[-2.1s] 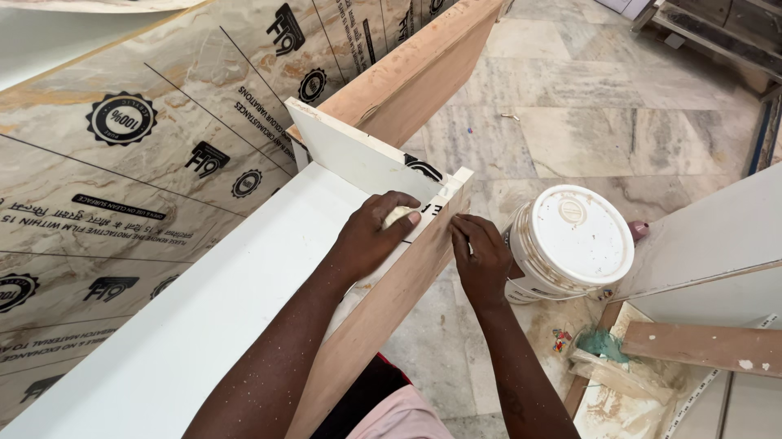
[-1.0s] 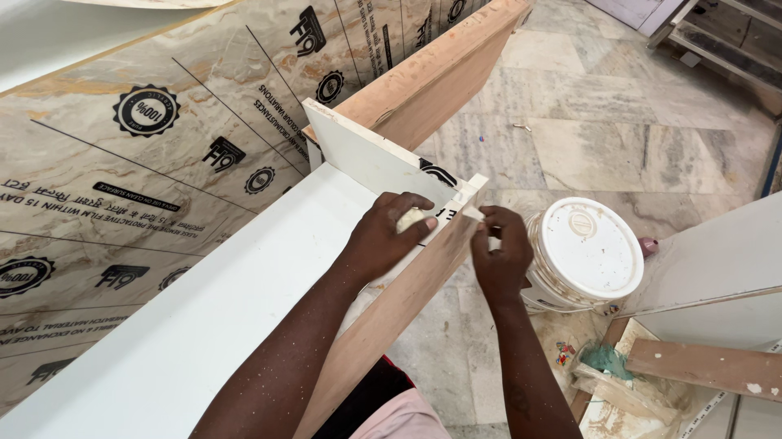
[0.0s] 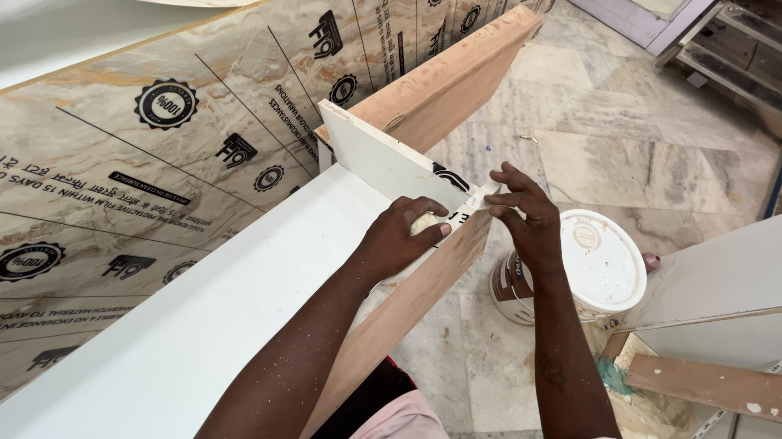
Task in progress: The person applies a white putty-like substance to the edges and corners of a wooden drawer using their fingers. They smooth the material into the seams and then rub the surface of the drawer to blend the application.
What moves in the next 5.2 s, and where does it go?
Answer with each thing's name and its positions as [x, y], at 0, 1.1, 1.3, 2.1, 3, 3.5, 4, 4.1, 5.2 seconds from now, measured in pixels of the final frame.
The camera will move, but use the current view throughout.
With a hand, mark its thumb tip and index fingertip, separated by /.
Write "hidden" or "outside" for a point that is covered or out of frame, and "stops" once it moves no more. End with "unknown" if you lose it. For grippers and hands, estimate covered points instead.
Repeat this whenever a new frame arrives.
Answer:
cream-white putty-like ball: [426, 224] [425, 215] [418, 213] [404, 197] [406, 179] [416, 187] [414, 194] [414, 195] [406, 219]
left hand: [450, 229]/[442, 216] [442, 219]/[443, 203] [437, 219]/[406, 175] [428, 205]/[412, 191] [412, 184]/[418, 176] [402, 178]/[417, 183] [431, 193]/[429, 172] [438, 202]/[428, 182] [419, 193]/[417, 211]
right hand: [487, 210]/[488, 198] [427, 152]/[439, 156] [414, 136]/[428, 143] [428, 155]/[434, 167] [422, 195]/[424, 192] [408, 209]/[422, 180] [428, 182]/[423, 176] [434, 179]/[431, 171] [483, 223]/[486, 215]

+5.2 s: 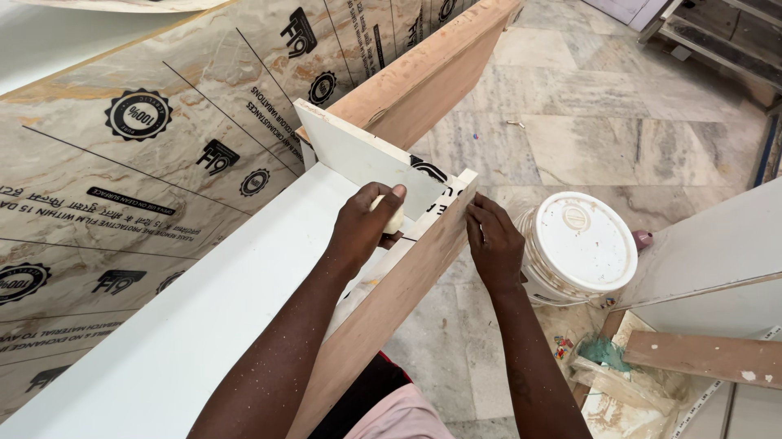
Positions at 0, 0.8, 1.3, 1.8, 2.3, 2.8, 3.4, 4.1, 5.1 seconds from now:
cream-white putty-like ball: [390, 215] [393, 213] [394, 211] [393, 209] [392, 209] [391, 208] [393, 207] [405, 207] [406, 208]
left hand: [400, 187]/[400, 206] [416, 196]/[407, 213] [422, 198]/[412, 210] [421, 196]/[411, 212] [420, 198]/[409, 212] [418, 193]/[409, 217] [420, 193]/[413, 208] [437, 221]/[417, 200] [437, 221]/[419, 204]
right hand: [469, 213]/[471, 205] [468, 213]/[471, 205] [473, 206]/[476, 202] [469, 211]/[473, 203] [469, 211]/[472, 204] [470, 212]/[475, 200] [472, 209]/[475, 202] [498, 195]/[528, 161] [500, 156]/[496, 155]

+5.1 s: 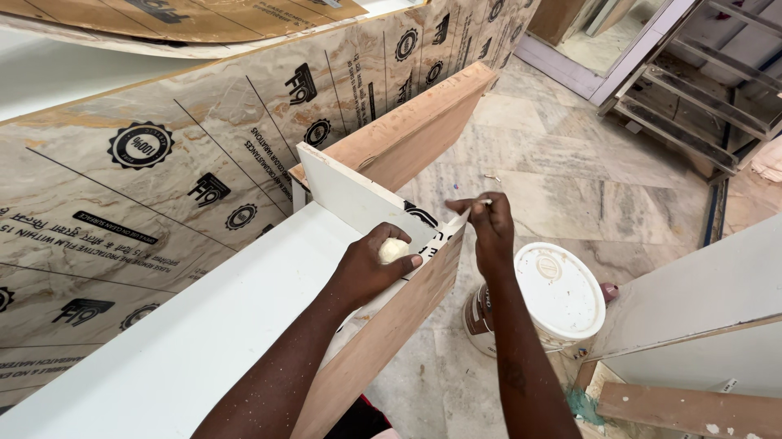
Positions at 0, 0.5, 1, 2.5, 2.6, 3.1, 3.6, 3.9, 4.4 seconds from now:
cream-white putty-like ball: [393, 250] [394, 248] [396, 248] [387, 220] [384, 224] [386, 231] [380, 247] [368, 231] [389, 250]
left hand: [422, 262]/[405, 247] [422, 258]/[406, 243] [411, 261]/[407, 241] [391, 212]/[395, 212] [387, 211]/[388, 219] [369, 209]/[390, 217] [372, 212]/[391, 232] [387, 222]/[378, 219] [417, 247]/[402, 243]
right hand: [478, 203]/[475, 203] [429, 194]/[437, 192] [430, 178]/[438, 177] [419, 220]/[418, 212] [403, 232]/[410, 224] [385, 240]/[390, 216] [387, 238]/[390, 231] [463, 245]/[467, 240] [448, 244]/[452, 240]

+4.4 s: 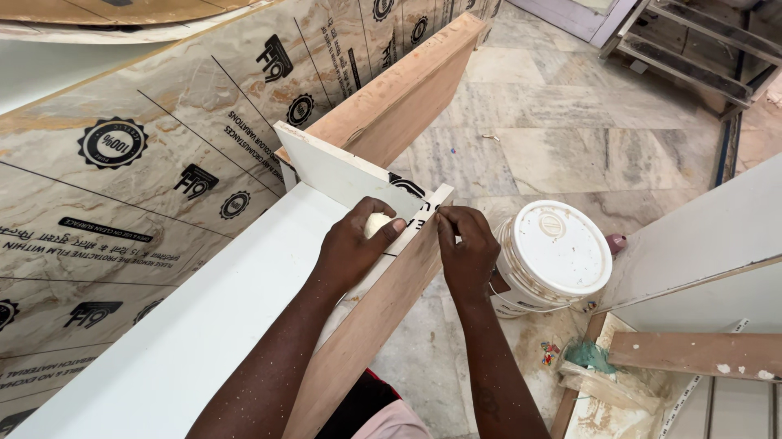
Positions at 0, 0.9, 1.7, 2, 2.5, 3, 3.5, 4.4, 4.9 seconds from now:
cream-white putty-like ball: [378, 226] [381, 225] [393, 215] [409, 218] [412, 219] [400, 212] [401, 213] [409, 217] [413, 220]
left hand: [405, 221]/[391, 218] [407, 222]/[393, 224] [408, 228]/[394, 193] [419, 241]/[414, 195] [421, 242]/[413, 194] [406, 223]/[403, 195] [407, 222]/[404, 197] [418, 228]/[412, 200] [429, 238]/[394, 169]
right hand: [439, 216]/[443, 211] [442, 211]/[447, 209] [468, 206]/[467, 204] [447, 211]/[451, 209] [478, 206]/[478, 188] [465, 181]/[457, 187] [440, 171]/[438, 180] [441, 164]/[440, 171] [441, 141]/[445, 146]

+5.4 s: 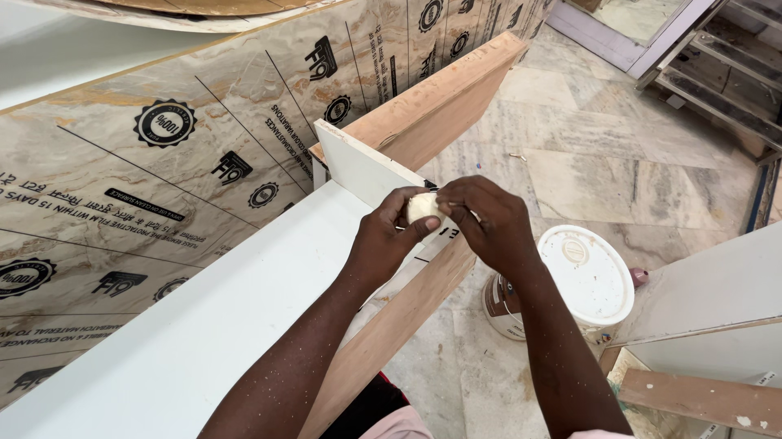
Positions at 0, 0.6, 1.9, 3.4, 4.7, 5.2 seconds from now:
cream-white putty-like ball: [424, 210] [421, 212] [393, 214] [407, 223] stops
left hand: [440, 221]/[428, 197] [402, 198]/[423, 204] [418, 216]/[402, 194] [430, 224]/[416, 218] [434, 230]/[415, 218] [435, 233]/[415, 220]
right hand: [445, 205]/[446, 197] [404, 236]/[427, 187] [485, 242]/[490, 234] [463, 248]/[466, 240] [457, 243]/[462, 238] [458, 243]/[468, 233]

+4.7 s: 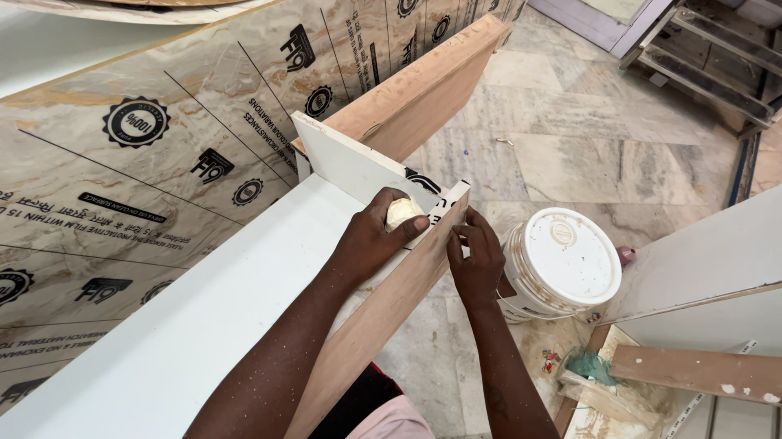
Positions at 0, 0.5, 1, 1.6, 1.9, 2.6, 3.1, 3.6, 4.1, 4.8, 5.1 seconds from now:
cream-white putty-like ball: [403, 215] [402, 216] [403, 216] [404, 218] [403, 218] [402, 218] [404, 219] [404, 220] [403, 219] [413, 224] [417, 223]
left hand: [428, 219]/[409, 206] [429, 222]/[409, 208] [428, 221]/[409, 210] [429, 224]/[410, 210] [428, 222]/[410, 211] [423, 219]/[408, 211] [426, 221]/[410, 215] [424, 217]/[411, 218] [422, 218]/[413, 217] [437, 250]/[426, 205] [443, 252]/[422, 178]
right hand: [453, 232]/[458, 226] [454, 231]/[463, 220] [452, 234]/[468, 218] [500, 218]/[490, 210] [471, 221]/[472, 211] [479, 200]/[474, 209] [478, 194]/[474, 206] [458, 194]/[452, 198] [451, 203]/[445, 207] [497, 178]/[494, 181] [467, 178]/[468, 182]

